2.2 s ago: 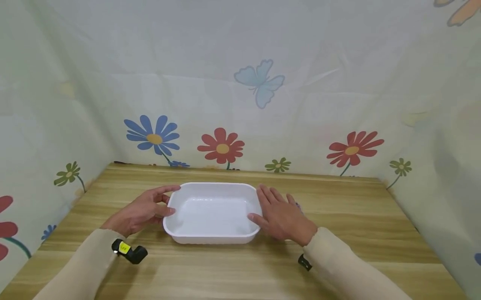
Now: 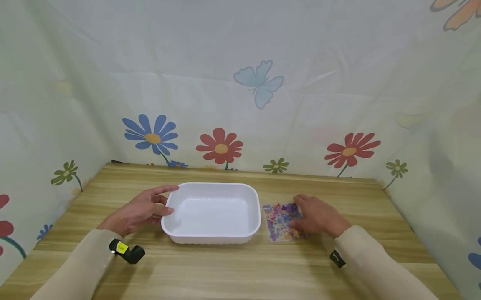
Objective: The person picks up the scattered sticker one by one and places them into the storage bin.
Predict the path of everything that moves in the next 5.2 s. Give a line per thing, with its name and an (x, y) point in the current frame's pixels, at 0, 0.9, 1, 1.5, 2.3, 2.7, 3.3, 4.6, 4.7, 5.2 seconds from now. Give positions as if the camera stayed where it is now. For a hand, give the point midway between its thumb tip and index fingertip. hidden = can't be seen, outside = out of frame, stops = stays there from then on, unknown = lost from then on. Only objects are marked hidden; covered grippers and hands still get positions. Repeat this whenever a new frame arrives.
clear sticker sheet with colorful ponies: (284, 221) (284, 221) (284, 221) (283, 220) (284, 217) (285, 217) (285, 213) (286, 210) stops
right hand: (286, 209) (286, 210) (286, 211) (285, 210) (290, 202) (291, 205) (296, 204) (297, 201) stops

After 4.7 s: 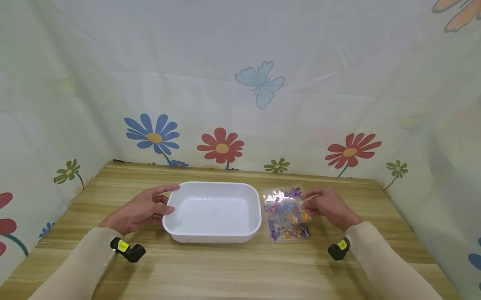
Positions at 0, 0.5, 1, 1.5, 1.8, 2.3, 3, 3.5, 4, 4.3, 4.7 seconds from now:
clear sticker sheet with colorful ponies: (286, 208) (287, 208) (287, 205) (288, 200) (287, 196) (279, 191) (258, 195) (247, 199) (234, 202) (227, 204) (223, 208)
right hand: (297, 200) (298, 199) (300, 196) (300, 193) (300, 190) (292, 185) (273, 189) (261, 191) (246, 194) (238, 196) (233, 200)

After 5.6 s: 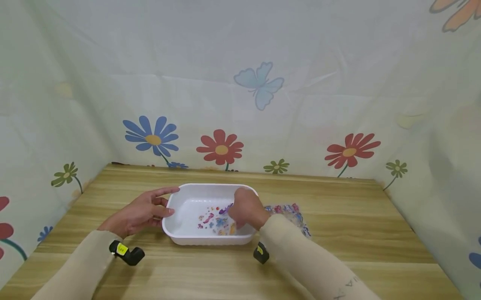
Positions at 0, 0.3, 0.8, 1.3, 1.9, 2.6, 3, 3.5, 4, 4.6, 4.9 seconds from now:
clear sticker sheet with colorful ponies: (218, 221) (216, 220) (214, 220) (207, 219) stops
right hand: (230, 210) (228, 211) (225, 209) (227, 209) (233, 204) (253, 197) (266, 194) (279, 194) (286, 196) (287, 202) (286, 204)

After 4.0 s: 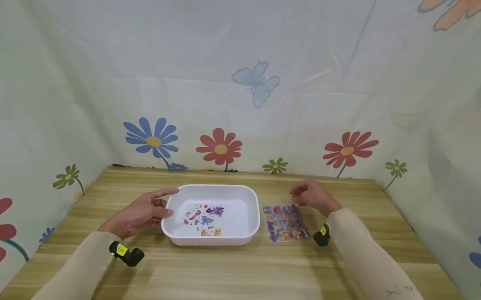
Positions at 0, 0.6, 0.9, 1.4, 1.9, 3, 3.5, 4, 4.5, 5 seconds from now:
clear sticker sheet with colorful ponies: (285, 223) (285, 223) (285, 223) (284, 221) (284, 221) (285, 219) (286, 214) (285, 211) (285, 205) (276, 202)
right hand: (285, 195) (286, 202) (285, 204) (285, 204) (286, 201) (288, 197) (290, 192) (289, 189) (288, 183) (279, 180)

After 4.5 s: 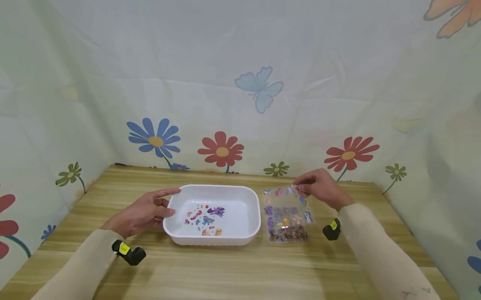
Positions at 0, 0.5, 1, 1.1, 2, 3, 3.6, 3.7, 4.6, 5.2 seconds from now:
clear sticker sheet with colorful ponies: (286, 207) (278, 204) (264, 206) (259, 207) (229, 212) (211, 214) (207, 216) (207, 216) (209, 219) (211, 219)
right hand: (289, 185) (281, 182) (269, 183) (266, 184) (240, 189) (222, 191) (216, 193) (216, 194) (218, 195) (225, 197)

